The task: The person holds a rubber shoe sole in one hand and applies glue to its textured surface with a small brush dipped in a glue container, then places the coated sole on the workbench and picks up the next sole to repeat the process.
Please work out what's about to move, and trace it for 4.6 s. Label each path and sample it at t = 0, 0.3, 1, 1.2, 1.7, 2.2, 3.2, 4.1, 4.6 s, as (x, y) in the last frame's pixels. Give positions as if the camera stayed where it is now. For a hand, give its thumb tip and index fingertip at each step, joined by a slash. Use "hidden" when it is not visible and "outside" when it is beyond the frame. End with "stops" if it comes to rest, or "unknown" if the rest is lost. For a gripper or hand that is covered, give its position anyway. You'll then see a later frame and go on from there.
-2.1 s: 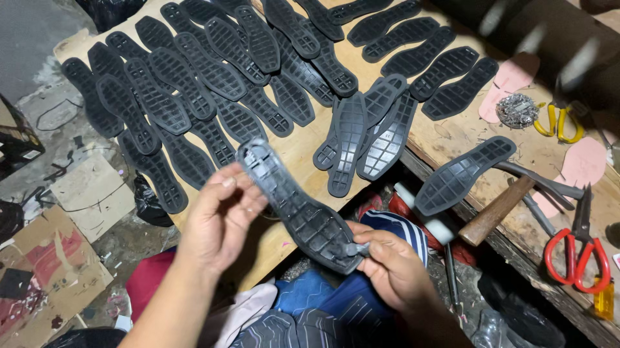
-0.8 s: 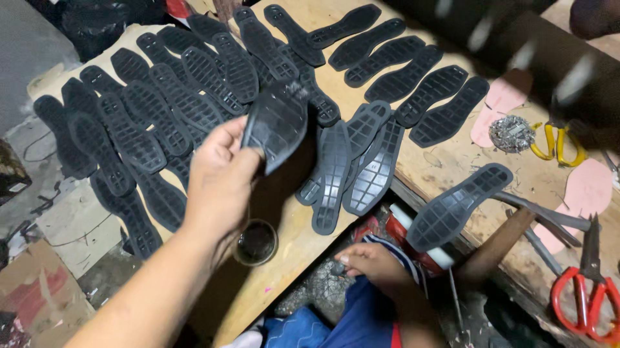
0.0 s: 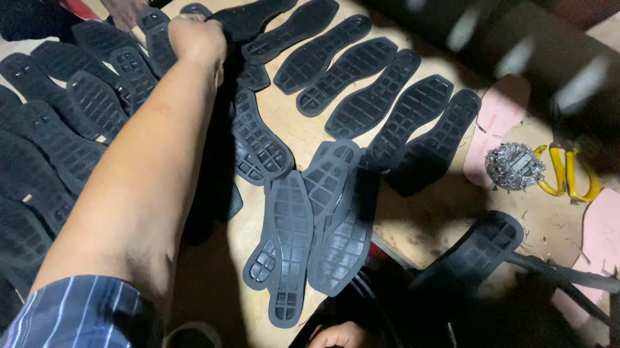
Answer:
black rubber shoe sole: (244, 19) (259, 19) (259, 19) (259, 19) (259, 19) (259, 19) hidden hidden hidden
black rubber shoe sole: (470, 259) (470, 259) (470, 259) (472, 246) outside outside outside outside outside
small glue brush: hidden hidden hidden hidden hidden outside (217, 311) outside outside
left hand: (217, 5)/(211, 1) (235, 7)/outside (443, 294)/(470, 270) (434, 274)/(468, 230) outside outside outside outside outside

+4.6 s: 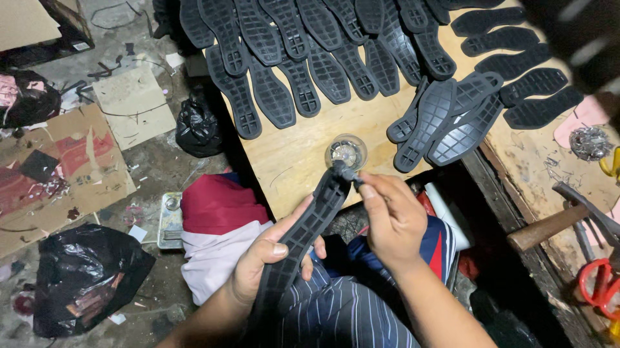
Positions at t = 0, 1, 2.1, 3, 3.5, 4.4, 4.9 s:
black rubber shoe sole: (300, 242) (283, 240) (272, 223) (297, 191) (309, 168) (327, 188) (325, 203)
small glue brush: (350, 176) (363, 179) (348, 150) (325, 227) (325, 226) (312, 234) (345, 187)
left hand: (280, 248)/(316, 199) (255, 229)/(307, 190) (244, 222)/(283, 180) (266, 188)/(303, 145) (282, 167)/(314, 122) (291, 157)/(337, 144) (276, 168)/(342, 156)
right hand: (365, 193)/(363, 181) (383, 191)/(380, 179) (353, 159)/(353, 152) (348, 229)/(338, 222) (344, 234)/(336, 224) (332, 239)/(330, 228) (361, 196)/(358, 190)

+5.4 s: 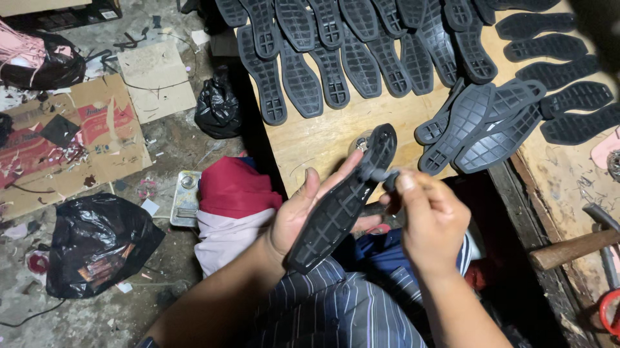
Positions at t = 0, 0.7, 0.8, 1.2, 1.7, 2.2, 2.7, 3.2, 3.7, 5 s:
black rubber shoe sole: (341, 200) (325, 212) (323, 210) (316, 213) (336, 189) (338, 168) (333, 168) (333, 163) (337, 161) (330, 201)
small glue brush: (383, 177) (389, 174) (348, 206) (405, 173) (342, 206) (319, 235) (334, 225) (353, 207) (326, 244) (346, 181)
left hand: (307, 168)/(362, 156) (306, 186)/(351, 172) (300, 184)/(347, 171) (287, 193)/(342, 177) (317, 167)/(353, 144) (318, 143)/(351, 118) (309, 149)/(346, 120) (308, 145)/(345, 113) (314, 142)/(348, 110) (292, 153)/(350, 138)
right hand: (405, 186)/(395, 181) (404, 178)/(398, 173) (371, 211)/(368, 199) (426, 185)/(421, 175) (363, 212)/(358, 207) (336, 251)/(335, 240) (362, 223)/(362, 217) (366, 223)/(364, 214) (347, 253)/(344, 243) (350, 206)/(355, 192)

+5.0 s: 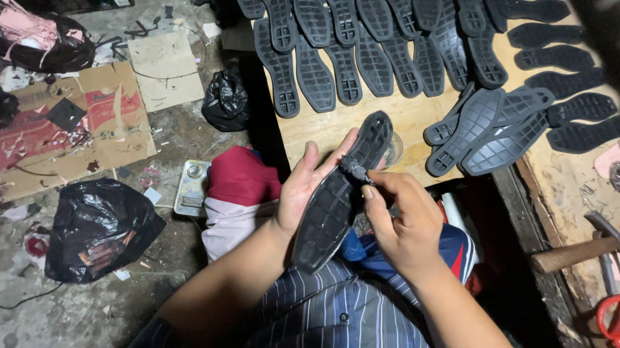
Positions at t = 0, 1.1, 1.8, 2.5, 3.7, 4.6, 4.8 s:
black rubber shoe sole: (341, 193) (323, 219) (312, 213) (316, 208) (347, 154) (347, 162) (348, 167)
small glue brush: (359, 173) (387, 174) (384, 192) (398, 175) (348, 215) (341, 221) (338, 222)
left hand: (307, 143)/(363, 132) (322, 191)/(355, 173) (300, 188)/(345, 167) (296, 178)/(350, 162) (329, 129)/(369, 98) (335, 131)/(358, 112) (335, 132)/(361, 116)
right hand: (362, 198)/(368, 184) (397, 189)/(396, 171) (403, 204)/(395, 189) (406, 186)/(400, 172) (364, 224)/(359, 206) (357, 248)/(350, 224) (358, 244)/(351, 221)

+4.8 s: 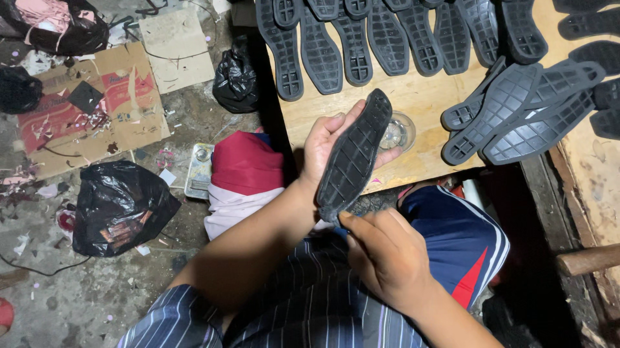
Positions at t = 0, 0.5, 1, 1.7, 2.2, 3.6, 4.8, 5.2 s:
black rubber shoe sole: (354, 155) (359, 180) (336, 201) (303, 212) (325, 216) outside outside outside
small glue brush: (334, 217) (394, 175) (390, 188) (413, 150) stops
left hand: (339, 117)/(369, 99) (337, 130)/(390, 122) (324, 163)/(384, 155) (287, 167)/(348, 166) (318, 166)/(367, 182) unknown
right hand: (357, 239)/(349, 216) (394, 186)/(391, 170) (405, 194)/(405, 176) (409, 164)/(417, 155) (412, 194)/(405, 173) outside outside (444, 151)/(471, 153)

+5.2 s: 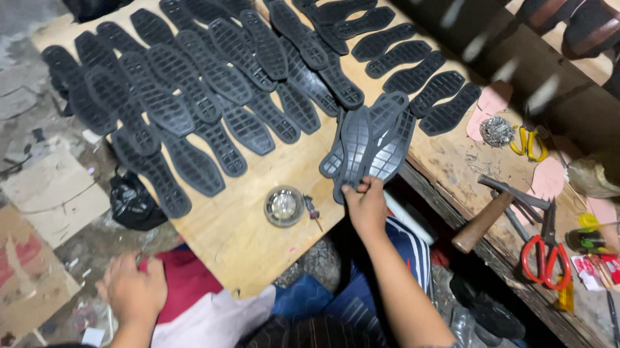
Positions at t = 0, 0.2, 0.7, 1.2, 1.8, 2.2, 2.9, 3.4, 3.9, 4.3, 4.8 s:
black rubber shoe sole: (353, 153) (360, 156) (245, 319) outside (234, 347) (230, 339) (232, 337) (244, 337) (243, 337) (238, 333) (222, 313)
small glue brush: (312, 210) (312, 210) (312, 210) (313, 204) (315, 199) (293, 202) (285, 231) (281, 241) (289, 241) (283, 278) (288, 210)
left hand: (154, 251)/(139, 243) (155, 253)/(135, 237) (240, 282)/(271, 282) (216, 312)/(262, 291) (227, 305)/(256, 283) (221, 310)/(247, 269) (224, 321)/(251, 248) (242, 333)/(264, 249) (237, 340)/(260, 250) (225, 333)/(257, 248) (198, 299)/(240, 255)
right hand: (343, 187)/(364, 179) (358, 177)/(370, 167) (320, 299)/(307, 285) (311, 221)/(318, 204) (314, 205)/(321, 198) (301, 206)/(300, 196) (300, 236)/(298, 217) (289, 256)/(290, 241) (305, 246)/(306, 234) (300, 269)/(299, 256) (296, 213)/(293, 201)

